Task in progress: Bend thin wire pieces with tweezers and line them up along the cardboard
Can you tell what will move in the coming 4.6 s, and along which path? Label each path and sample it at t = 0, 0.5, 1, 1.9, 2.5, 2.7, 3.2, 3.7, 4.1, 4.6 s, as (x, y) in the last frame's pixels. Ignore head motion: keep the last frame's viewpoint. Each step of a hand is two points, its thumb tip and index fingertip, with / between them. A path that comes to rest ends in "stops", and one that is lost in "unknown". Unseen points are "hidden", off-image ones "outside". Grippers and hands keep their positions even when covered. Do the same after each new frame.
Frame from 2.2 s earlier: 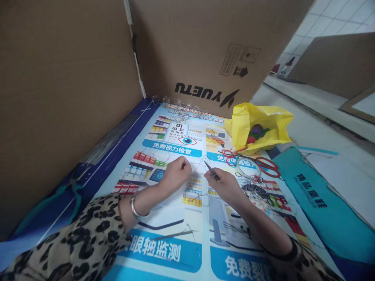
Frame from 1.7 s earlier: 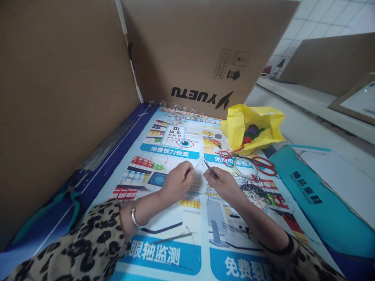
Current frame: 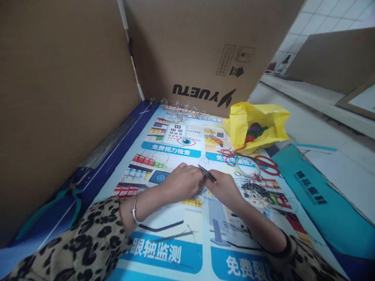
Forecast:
small dark pliers with yellow handles: (208, 175) (208, 175) (208, 176) (212, 175) (212, 175) (214, 173) (214, 170) (218, 166) stops
left hand: (196, 182)/(197, 184) (196, 183)/(197, 185) (197, 172)/(197, 176) (194, 165)/(193, 171) (195, 162)/(196, 169) (197, 164)/(197, 170) (203, 168)/(198, 174) (198, 164)/(200, 173) (199, 165)/(204, 172) (203, 168)/(204, 179)
right hand: (208, 178)/(208, 183) (208, 180)/(208, 184) (204, 178)/(207, 184) (206, 178)/(207, 183) (206, 180)/(204, 177) (206, 179)/(204, 176) (204, 177)/(206, 179) (209, 173)/(211, 176) stops

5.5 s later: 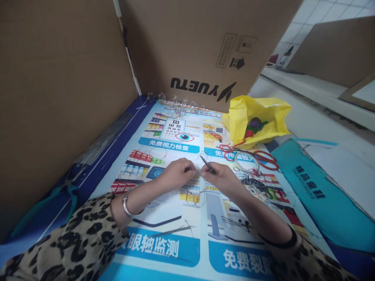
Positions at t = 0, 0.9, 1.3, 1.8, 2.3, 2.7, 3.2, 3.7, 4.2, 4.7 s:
small dark pliers with yellow handles: (209, 166) (209, 182) (207, 182) (206, 184) (205, 184) (204, 184) (205, 184) (211, 181) (207, 187) (210, 192)
thin looped wire piece: (197, 189) (192, 199) (194, 199) (194, 200) (194, 201) (193, 201) (193, 201) (192, 199) (194, 204) (194, 208)
left hand: (195, 172)/(194, 174) (195, 173)/(196, 178) (192, 173)/(196, 177) (193, 174)/(197, 177) (194, 176)/(194, 179) (194, 176)/(194, 179) (193, 175)/(194, 178) (191, 174)/(190, 175) (191, 176)/(188, 179) (191, 178)/(188, 181)
right hand: (202, 173)/(203, 176) (201, 187)/(209, 190) (203, 185)/(207, 188) (202, 184)/(206, 189) (202, 184)/(203, 189) (202, 185)/(201, 188) (200, 188)/(199, 185) (205, 182)/(209, 186) (205, 191)/(208, 194) (209, 194)/(210, 196)

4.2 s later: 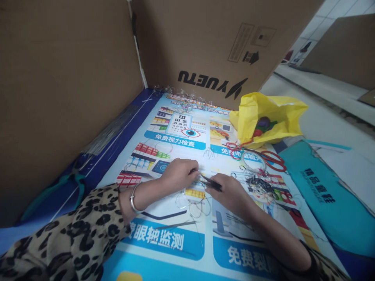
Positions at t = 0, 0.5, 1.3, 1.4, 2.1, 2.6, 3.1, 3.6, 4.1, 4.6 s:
small dark pliers with yellow handles: (213, 184) (216, 189) (220, 178) (220, 180) (221, 176) (211, 172) stops
left hand: (197, 172)/(194, 175) (197, 174)/(193, 176) (196, 174)/(191, 176) (196, 174)/(190, 176) (199, 175)/(193, 178) (199, 176)/(200, 176) (202, 175)/(196, 173) (203, 191)/(201, 191) (199, 183)/(198, 185) (196, 182)/(197, 183)
right hand: (210, 187)/(214, 191) (215, 191)/(215, 193) (216, 182)/(220, 185) (215, 184)/(220, 188) (216, 180)/(219, 183) (206, 180)/(211, 182) (206, 180)/(213, 182) (208, 178)/(214, 179) (209, 181)/(215, 182) (205, 178)/(213, 180)

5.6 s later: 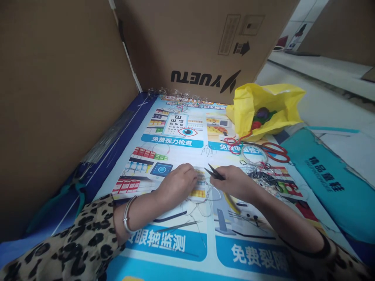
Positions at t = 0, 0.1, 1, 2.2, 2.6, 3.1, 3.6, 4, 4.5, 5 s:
small dark pliers with yellow handles: (217, 175) (216, 174) (216, 173) (214, 176) (225, 157) (213, 171) (208, 176) stops
left hand: (195, 178)/(196, 181) (195, 178)/(196, 181) (195, 175)/(202, 175) (189, 174)/(192, 173) (187, 173)/(190, 172) (187, 174)/(190, 174) (188, 173)/(192, 174) (186, 173)/(190, 173) (185, 173)/(189, 174) (184, 173)/(194, 168)
right hand: (212, 179)/(221, 184) (211, 179)/(220, 184) (211, 177)/(217, 181) (210, 179)/(214, 183) (218, 161)/(212, 154) (209, 175)/(215, 173) (208, 181)/(215, 179) (207, 181)/(215, 179) stops

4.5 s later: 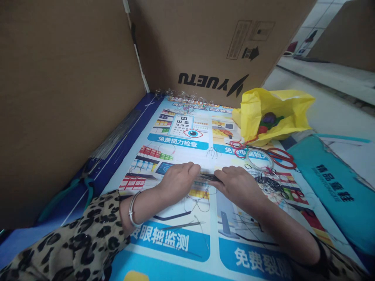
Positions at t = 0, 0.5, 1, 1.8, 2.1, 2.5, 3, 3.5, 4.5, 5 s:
thin looped wire piece: (202, 194) (202, 194) (201, 195) (201, 195) (201, 196) (198, 193) (197, 193) (197, 195) (193, 194) (192, 194)
left hand: (190, 174)/(194, 175) (190, 173)/(200, 169) (192, 174)/(200, 170) (195, 175)/(203, 174) (196, 176)/(204, 173) (197, 172)/(198, 170) (197, 174)/(197, 180) stops

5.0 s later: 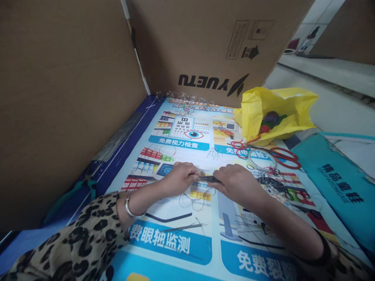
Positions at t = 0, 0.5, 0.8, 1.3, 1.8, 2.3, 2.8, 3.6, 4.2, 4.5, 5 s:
left hand: (196, 176)/(200, 181) (197, 176)/(200, 180) (197, 174)/(199, 178) (197, 176)/(200, 181) (195, 176)/(200, 181) (195, 176)/(200, 182) (194, 177)/(200, 182) (196, 176)/(200, 181) (195, 176)/(199, 182) (194, 177)/(200, 182) (192, 175)/(198, 167)

